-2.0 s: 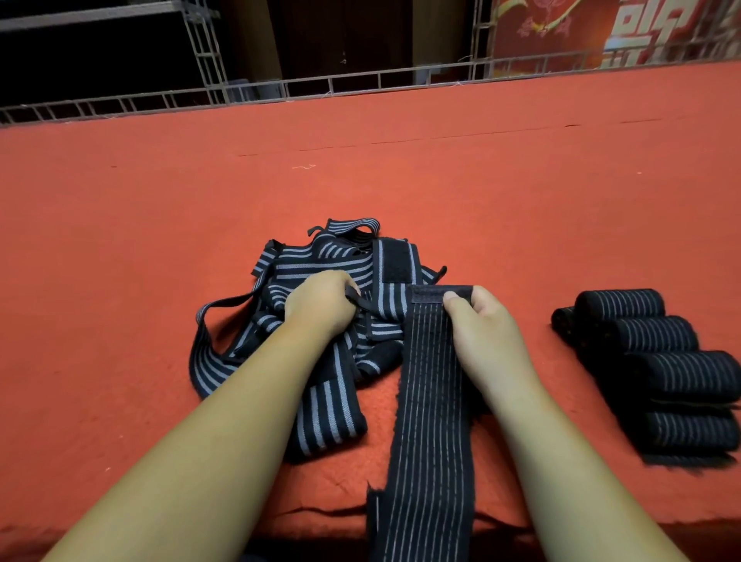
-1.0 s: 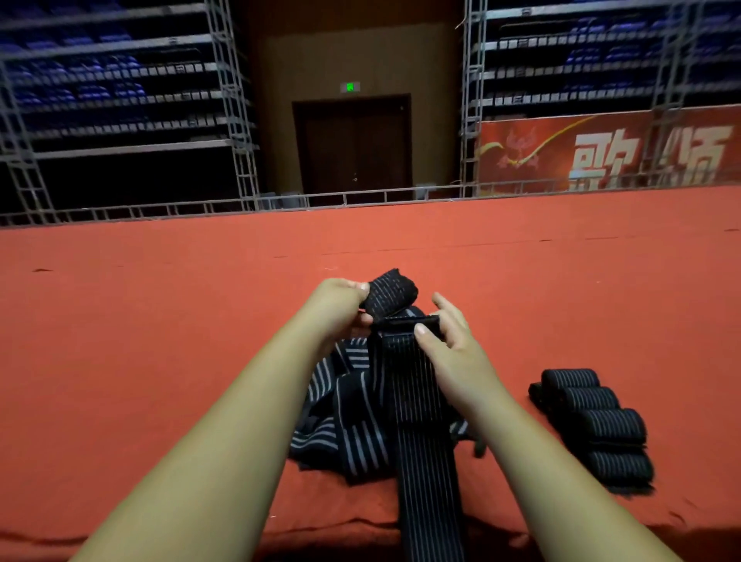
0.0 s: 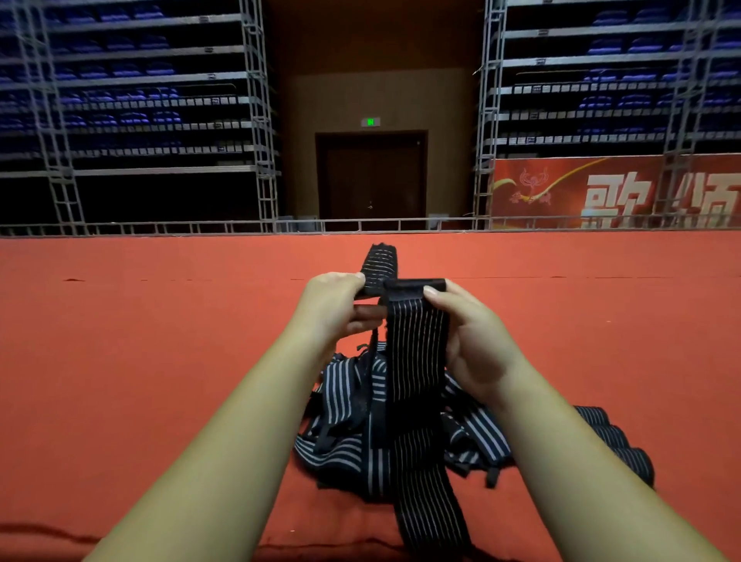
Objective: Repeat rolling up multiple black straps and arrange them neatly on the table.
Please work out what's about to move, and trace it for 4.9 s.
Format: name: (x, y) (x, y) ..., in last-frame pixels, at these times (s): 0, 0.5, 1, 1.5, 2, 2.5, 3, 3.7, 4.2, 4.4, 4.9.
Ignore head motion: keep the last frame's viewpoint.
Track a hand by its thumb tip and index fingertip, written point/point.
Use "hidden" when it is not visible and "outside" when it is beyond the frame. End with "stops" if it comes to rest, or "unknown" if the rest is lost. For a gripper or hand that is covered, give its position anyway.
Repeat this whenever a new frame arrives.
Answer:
black pinstriped strap: (418, 406) (432, 436) (496, 462) (461, 475) (462, 528) outside (436, 530) (465, 541) outside outside (439, 557)
black pinstriped strap: (379, 278) (426, 337) (411, 436) (404, 447) (409, 479) (401, 533) (421, 530) (452, 554) outside outside (413, 543)
left hand: (362, 280)/(375, 283) (396, 345)/(382, 340) (397, 328)/(405, 345) (380, 347)/(383, 345) (386, 386)/(397, 386) (390, 441)/(402, 440) (407, 467)/(423, 466) (397, 508)/(423, 499) (403, 538)/(420, 537) (400, 489)/(421, 487) (388, 473)/(404, 472)
right hand: (424, 297)/(406, 294) (454, 344)/(445, 346) (458, 355)/(446, 361) (460, 379)/(436, 377) (442, 437)/(419, 433) (435, 472)/(415, 473) (437, 473)/(429, 474) (460, 469)/(453, 467) (454, 480)/(441, 476) (447, 481)/(433, 479) (440, 484)/(422, 481)

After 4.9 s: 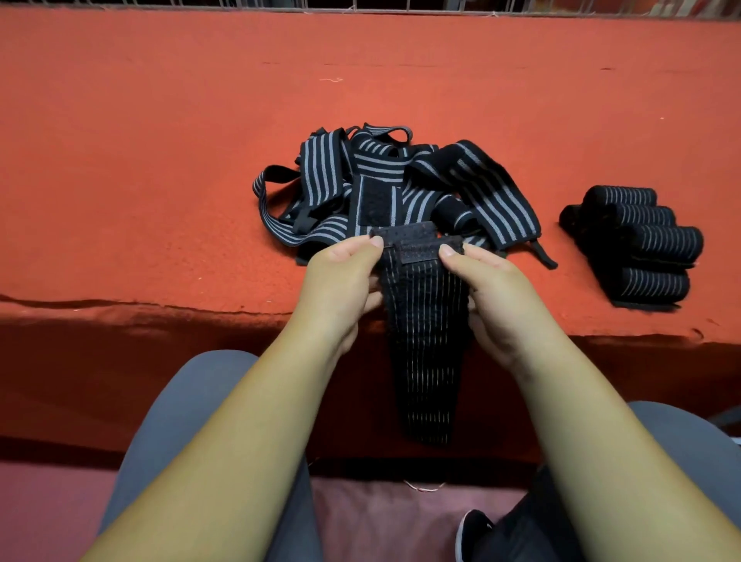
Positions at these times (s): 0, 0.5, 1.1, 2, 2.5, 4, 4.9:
black pinstriped strap: (431, 324) (441, 322) (426, 317) (422, 315) (414, 317) (419, 312) (418, 308)
black pinstriped strap: (402, 313) (389, 305) (419, 317) (418, 315) (414, 317) (419, 312) (418, 308)
left hand: (377, 246)/(397, 245) (365, 239)/(380, 237) (399, 254)/(420, 249) (405, 247)/(425, 241) (395, 234)/(405, 220) (404, 272)/(404, 242) (404, 272)/(405, 242)
right hand: (441, 255)/(419, 254) (438, 262)/(419, 266) (438, 246)/(438, 281) (440, 249)/(449, 264) (430, 256)/(418, 270) (438, 258)/(432, 252) (443, 252)/(428, 258)

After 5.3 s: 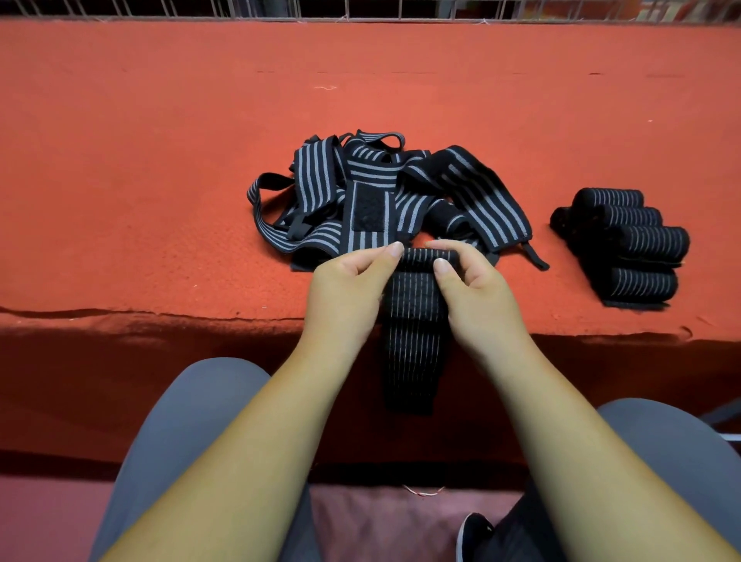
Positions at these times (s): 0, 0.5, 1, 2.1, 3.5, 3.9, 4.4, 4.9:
black pinstriped strap: (416, 307) (418, 302) (416, 306) (414, 297) (412, 297) (416, 296) (422, 293) (427, 290)
black pinstriped strap: (416, 307) (418, 302) (416, 306) (414, 297) (412, 297) (416, 296) (422, 293) (427, 290)
left hand: (399, 246)/(407, 253) (406, 275)/(404, 246) (396, 255)/(403, 252) (398, 265)/(389, 236) (399, 275)/(402, 243) (402, 259)/(402, 245) (405, 262)/(400, 248) (412, 267)/(401, 247)
right hand: (439, 262)/(424, 248) (447, 246)/(438, 240) (434, 255)/(428, 244) (435, 263)/(429, 234) (439, 249)/(421, 240) (436, 259)/(429, 235) (449, 253)/(439, 231) (462, 245)/(460, 226)

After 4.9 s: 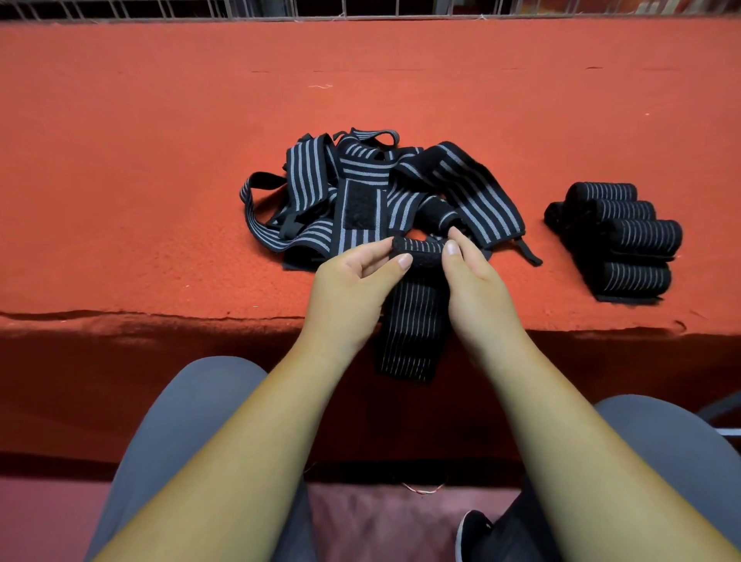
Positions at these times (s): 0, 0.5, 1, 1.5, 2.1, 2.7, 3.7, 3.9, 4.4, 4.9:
black pinstriped strap: (417, 287) (415, 281) (417, 279) (423, 275) (422, 274) (452, 259) (641, 194) (634, 199) (640, 198) (644, 198)
black pinstriped strap: (417, 287) (415, 281) (417, 279) (423, 275) (422, 274) (452, 259) (641, 194) (634, 199) (640, 198) (644, 198)
left hand: (401, 264)/(391, 244) (394, 271)/(396, 241) (390, 242)/(409, 246) (410, 255)/(407, 238) (404, 287)/(414, 250) (446, 259)/(435, 243) (627, 204)/(628, 175) (628, 208)/(631, 178) (603, 214)/(590, 184) (486, 216)/(493, 204)
right hand: (451, 242)/(450, 223) (441, 239)/(431, 227) (443, 250)/(430, 227) (454, 235)/(443, 228) (452, 238)/(434, 236) (486, 241)/(478, 223) (699, 198)/(709, 170) (684, 211)/(700, 180) (692, 214)/(712, 170) (554, 203)/(541, 181)

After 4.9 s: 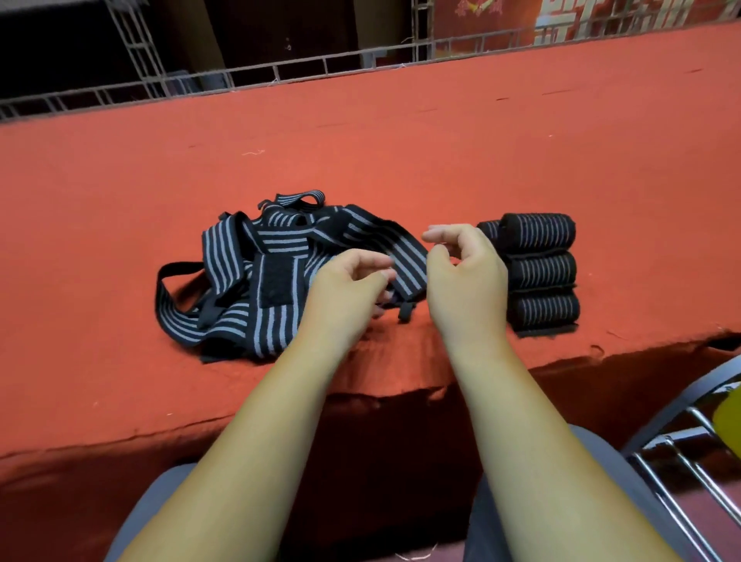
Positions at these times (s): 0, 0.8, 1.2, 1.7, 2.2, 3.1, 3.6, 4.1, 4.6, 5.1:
black strap with wide grey stripes: (278, 299) (254, 322) (243, 319) (255, 296) (273, 293) (248, 319) (229, 324) (250, 326) (311, 371) (199, 386)
left hand: (388, 276)/(391, 264) (230, 297)/(250, 282) (214, 288)/(242, 284) (254, 308)/(236, 274) (258, 328)/(269, 291) (172, 260)/(206, 259) (158, 256)/(187, 253) (155, 258)/(183, 257) (180, 250)/(203, 253) (76, 260)/(87, 257)
right hand: (444, 256)/(427, 238) (310, 293)/(290, 271) (270, 335)/(276, 322) (275, 314)/(283, 321) (306, 310)/(306, 276) (264, 332)/(286, 349) (260, 382)/(258, 379) (288, 321)/(299, 345) (295, 348)/(285, 346) (211, 370)/(200, 364)

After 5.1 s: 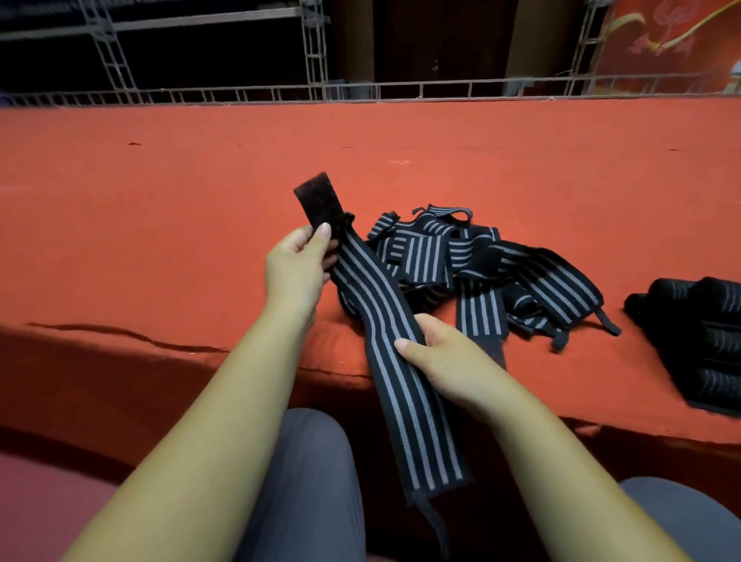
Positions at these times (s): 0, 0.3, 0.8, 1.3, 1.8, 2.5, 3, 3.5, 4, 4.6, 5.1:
black strap with wide grey stripes: (391, 348) (319, 314) (314, 342) (311, 339) (304, 323) stops
black strap with wide grey stripes: (482, 315) (482, 315) (482, 315) (482, 315) (436, 291) (470, 301) (494, 290) (502, 275) (476, 291) (447, 292) (428, 299)
left hand: (326, 227)/(332, 227) (273, 210)/(283, 220) (278, 246)/(279, 265) (286, 279)/(272, 265) (391, 308)/(411, 264) (436, 314)/(440, 271) (459, 305)/(468, 277) (441, 284)/(429, 234) (462, 259)/(466, 265) (403, 239)/(406, 241) (403, 259)/(405, 256)
right hand: (399, 338)/(389, 331) (339, 340)/(327, 327) (318, 326)/(325, 311) (323, 329)/(322, 318) (435, 308)/(434, 266) (479, 267)/(477, 288) (512, 259)/(483, 261) (524, 246)/(501, 254) (498, 259)/(487, 285) (449, 323)/(438, 294) (451, 331)/(436, 315)

